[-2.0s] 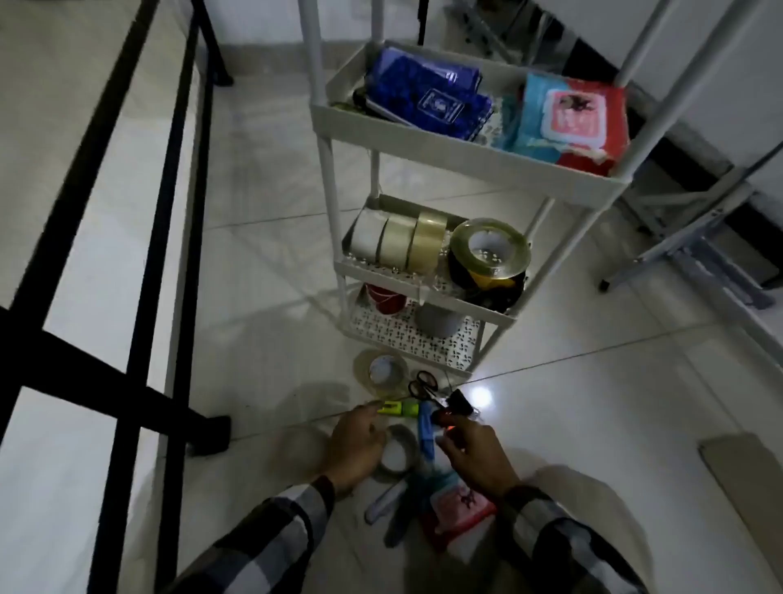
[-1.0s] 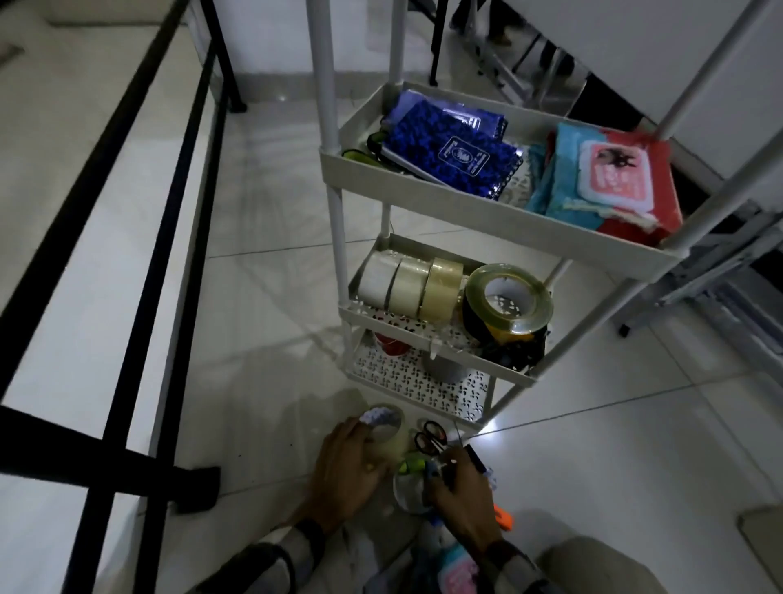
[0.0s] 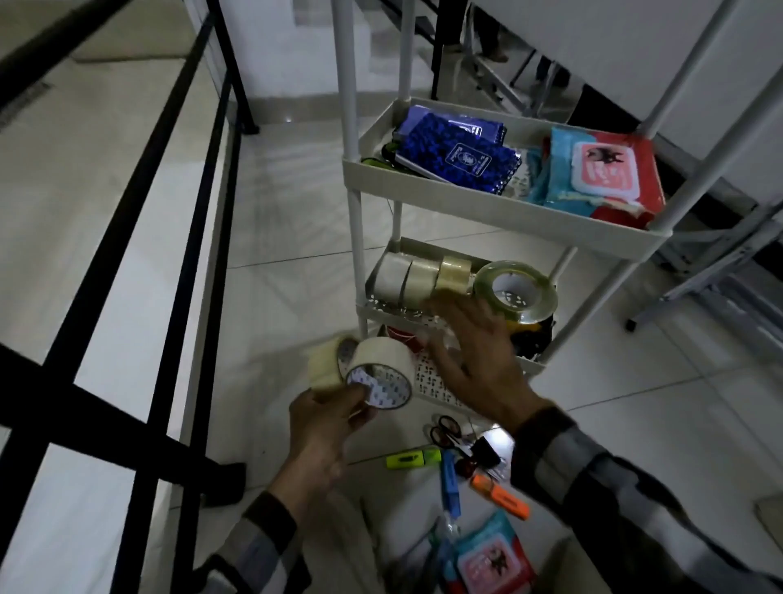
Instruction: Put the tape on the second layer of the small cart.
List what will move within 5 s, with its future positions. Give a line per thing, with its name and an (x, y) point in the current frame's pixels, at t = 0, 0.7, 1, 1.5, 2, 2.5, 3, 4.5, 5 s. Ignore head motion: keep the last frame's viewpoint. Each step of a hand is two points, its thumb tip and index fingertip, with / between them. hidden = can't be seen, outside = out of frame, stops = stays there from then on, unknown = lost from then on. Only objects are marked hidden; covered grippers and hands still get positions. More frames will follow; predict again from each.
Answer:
yellowish tape roll: (332, 364) (360, 328) (382, 303) (408, 277) (407, 276) (409, 274) (405, 272) (407, 281) (400, 288)
whitish clear tape roll: (380, 372) (409, 352) (435, 319) (438, 296) (436, 297) (435, 302) (435, 303) (450, 309) (450, 309)
white tape roll: (390, 278) (405, 243) (409, 240) (409, 240) (409, 240) (409, 240) (409, 240) (405, 249) (405, 249)
pale cream tape roll: (421, 282) (426, 264) (430, 259) (435, 254) stops
amber tape roll: (454, 276) (455, 275) (455, 274) (465, 251) (465, 251) (465, 251) (465, 251) hidden hidden
left hand: (366, 389)/(361, 382) (388, 356)/(384, 342) (422, 325)/(412, 320) (445, 284)/(422, 285) (418, 278)/(396, 279) (424, 280)/(410, 240) (415, 279)/(400, 240) (417, 285)/(398, 263) (402, 301)/(399, 295)
right hand: (425, 331)/(424, 302) (419, 246)/(420, 224) (444, 229)/(445, 219) (455, 282)/(452, 273) (452, 271)/(462, 273) (434, 309)/(443, 294) (438, 310)/(446, 307) (417, 263)/(403, 230) unknown

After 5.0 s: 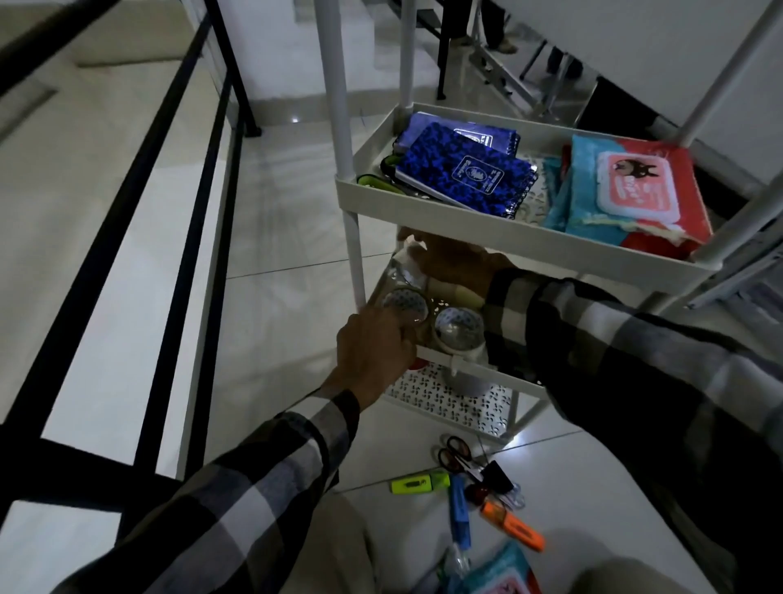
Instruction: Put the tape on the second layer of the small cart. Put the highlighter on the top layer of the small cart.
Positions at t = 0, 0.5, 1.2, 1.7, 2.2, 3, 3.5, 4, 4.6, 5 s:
amber tape roll: hidden (459, 295) (475, 276) (475, 276) (475, 276) (475, 276) hidden hidden hidden hidden
yellow highlighter: (420, 484) (420, 484) (420, 484) (440, 491) (452, 501) (488, 464) hidden hidden outside outside
blue highlighter: (459, 511) (459, 511) (459, 511) (459, 511) (462, 490) (498, 448) hidden hidden outside outside
orange highlighter: (513, 525) (513, 525) (513, 525) (494, 516) (473, 503) (533, 454) hidden hidden outside outside
left hand: (406, 326)/(403, 319) (407, 329)/(405, 320) (429, 478)/(425, 464) (422, 502)/(425, 484) (455, 494)/(458, 486) (503, 442)/(480, 422) unknown

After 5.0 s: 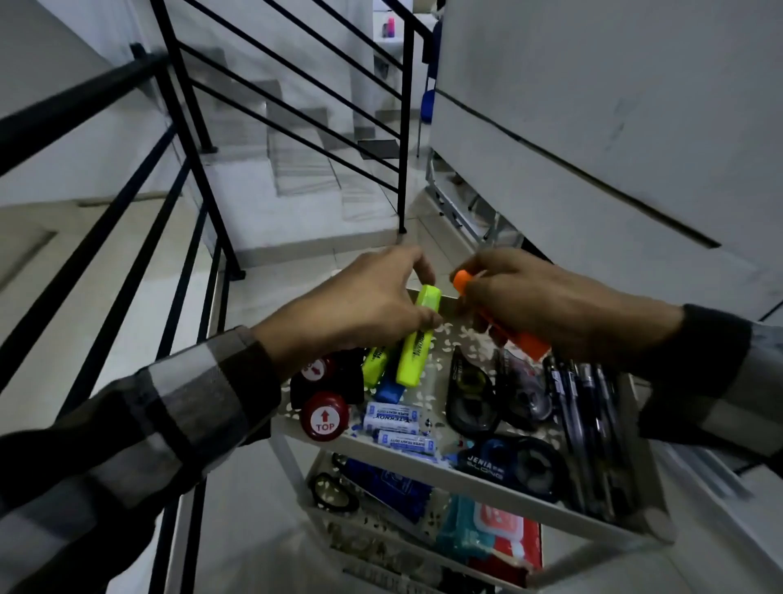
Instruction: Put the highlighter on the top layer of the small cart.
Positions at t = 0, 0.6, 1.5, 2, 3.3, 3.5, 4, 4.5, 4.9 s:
yellow highlighter: (418, 337) (426, 371) (424, 361) (425, 352) (422, 351) (422, 358) stops
blue highlighter: (391, 383) (406, 351) (407, 344) (399, 344) (401, 347) (398, 345) (403, 350) stops
orange highlighter: (502, 318) (469, 303) (450, 362) (447, 367) (446, 365) (447, 366) (445, 366) stops
left hand: (446, 318)/(441, 281) (426, 407)/(455, 337) (411, 380)/(449, 307) (413, 374)/(424, 320) (412, 390)/(422, 321) (403, 356)/(430, 308) (401, 381)/(417, 308) (420, 421)/(414, 345) outside
right hand: (458, 293)/(451, 284) (476, 271)/(473, 247) (449, 337)/(442, 315) (438, 352)/(445, 318) (434, 386)/(434, 329) (437, 386)/(434, 331) (432, 379)/(433, 334) (449, 513)/(443, 377) outside

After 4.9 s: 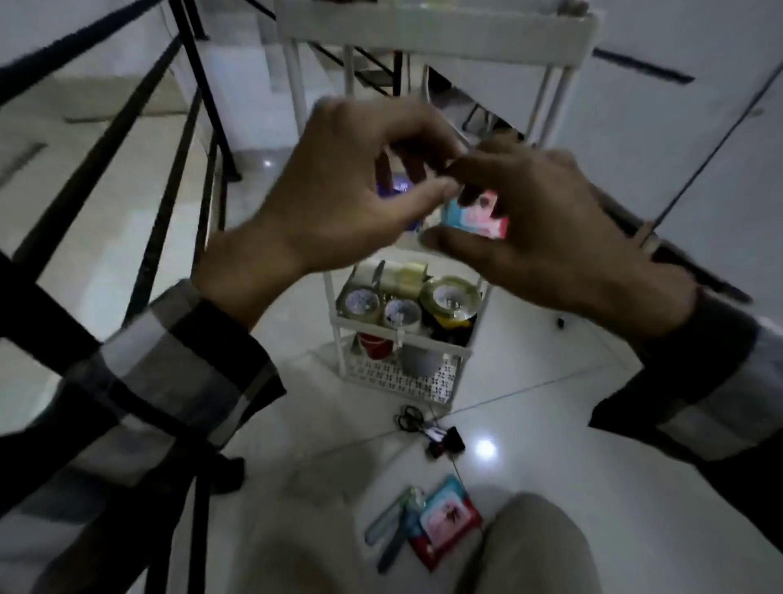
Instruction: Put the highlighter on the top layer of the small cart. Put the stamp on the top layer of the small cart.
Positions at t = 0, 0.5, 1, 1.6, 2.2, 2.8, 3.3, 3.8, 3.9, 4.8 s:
red and black stamp: (445, 443) (445, 443) (441, 435) (438, 431) (394, 332) (371, 80) outside outside outside outside
left hand: (451, 175)/(451, 148) (439, 405)/(437, 391) (440, 436)/(444, 429) (426, 435)/(434, 419) (405, 330)/(392, 299) (393, 73)/(384, 41) outside outside outside outside
right hand: (428, 230)/(429, 188) (452, 432)/(446, 399) (451, 448)/(439, 418) (444, 442)/(437, 424) (394, 357)/(404, 323) (384, 100)/(376, 75) outside outside outside outside

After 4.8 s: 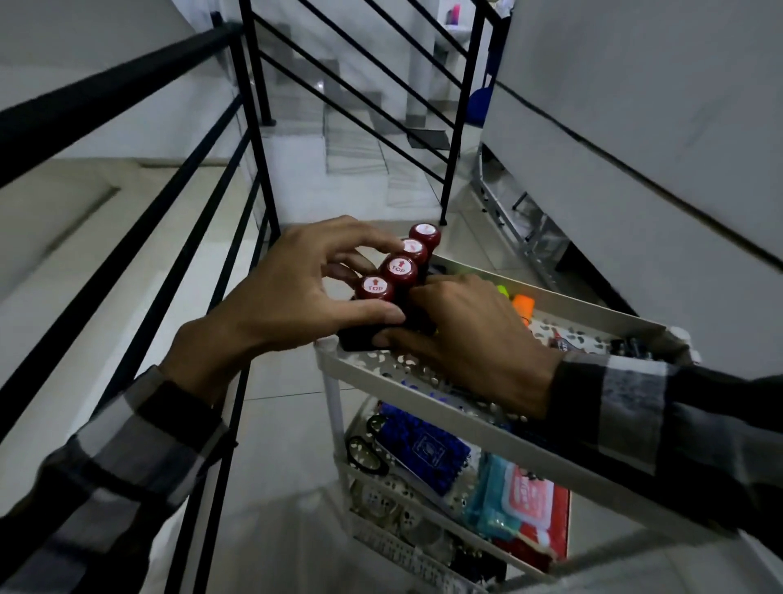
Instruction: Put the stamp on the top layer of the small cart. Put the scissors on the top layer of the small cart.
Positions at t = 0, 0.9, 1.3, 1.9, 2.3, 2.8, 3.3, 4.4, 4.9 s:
left hand: (399, 315)/(397, 246) (388, 338)/(374, 302) (395, 339)/(367, 315) (426, 338)/(383, 231) (507, 479)/(480, 345) outside outside outside outside
right hand: (375, 331)/(398, 321) (432, 250)/(411, 228) (430, 256)/(400, 231) (467, 295)/(447, 222) (562, 500)/(531, 348) outside outside outside outside

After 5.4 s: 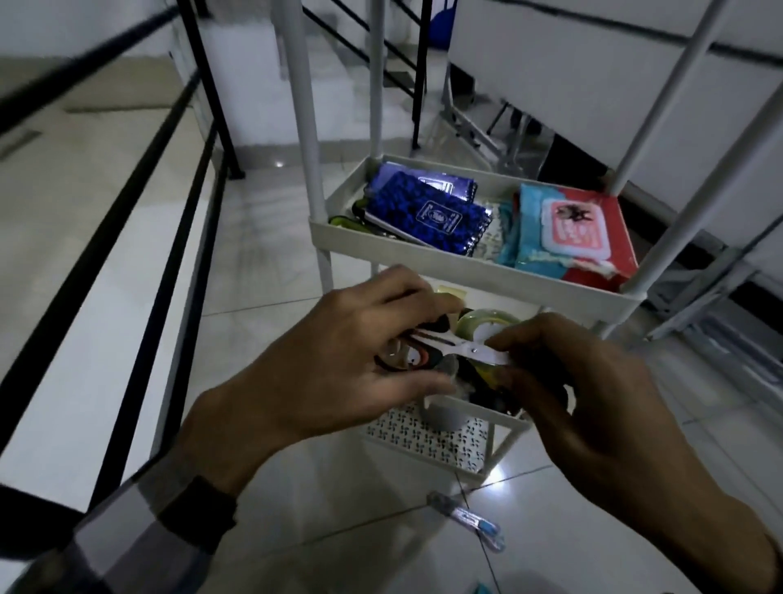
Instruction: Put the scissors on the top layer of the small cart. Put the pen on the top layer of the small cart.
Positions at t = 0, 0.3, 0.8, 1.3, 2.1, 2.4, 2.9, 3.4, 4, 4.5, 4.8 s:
black and orange scissors: (434, 347) (523, 264) (523, 219) (470, 216) hidden hidden (373, 228) hidden hidden hidden hidden
dark blue patterned notebook: (428, 213) (435, 214) (434, 215) (415, 190) hidden hidden hidden hidden hidden hidden hidden
pair of packaged pens: outside outside outside outside outside outside outside outside outside outside (411, 548)
blue and white packaged pen: (466, 519) (466, 519) (466, 519) (466, 519) (466, 519) (466, 519) (466, 519) (466, 519) (445, 528) (455, 544) (457, 522)
left hand: (453, 373)/(458, 299) (420, 196)/(450, 160) (443, 242)/(455, 201) (417, 205)/(440, 173) (444, 144)/(457, 147) (446, 233)/(447, 194) (418, 531)/(415, 485) outside/(417, 553) outside outside (431, 569)/(418, 553)
right hand: (505, 370)/(496, 350) (593, 330)/(589, 294) (609, 272)/(598, 241) (532, 241)/(526, 221) (426, 214)/(422, 211) (448, 266)/(442, 250) (492, 524)/(487, 500) (456, 562)/(452, 508) (456, 592)/(450, 533) (472, 569)/(478, 550) (466, 548)/(470, 541)

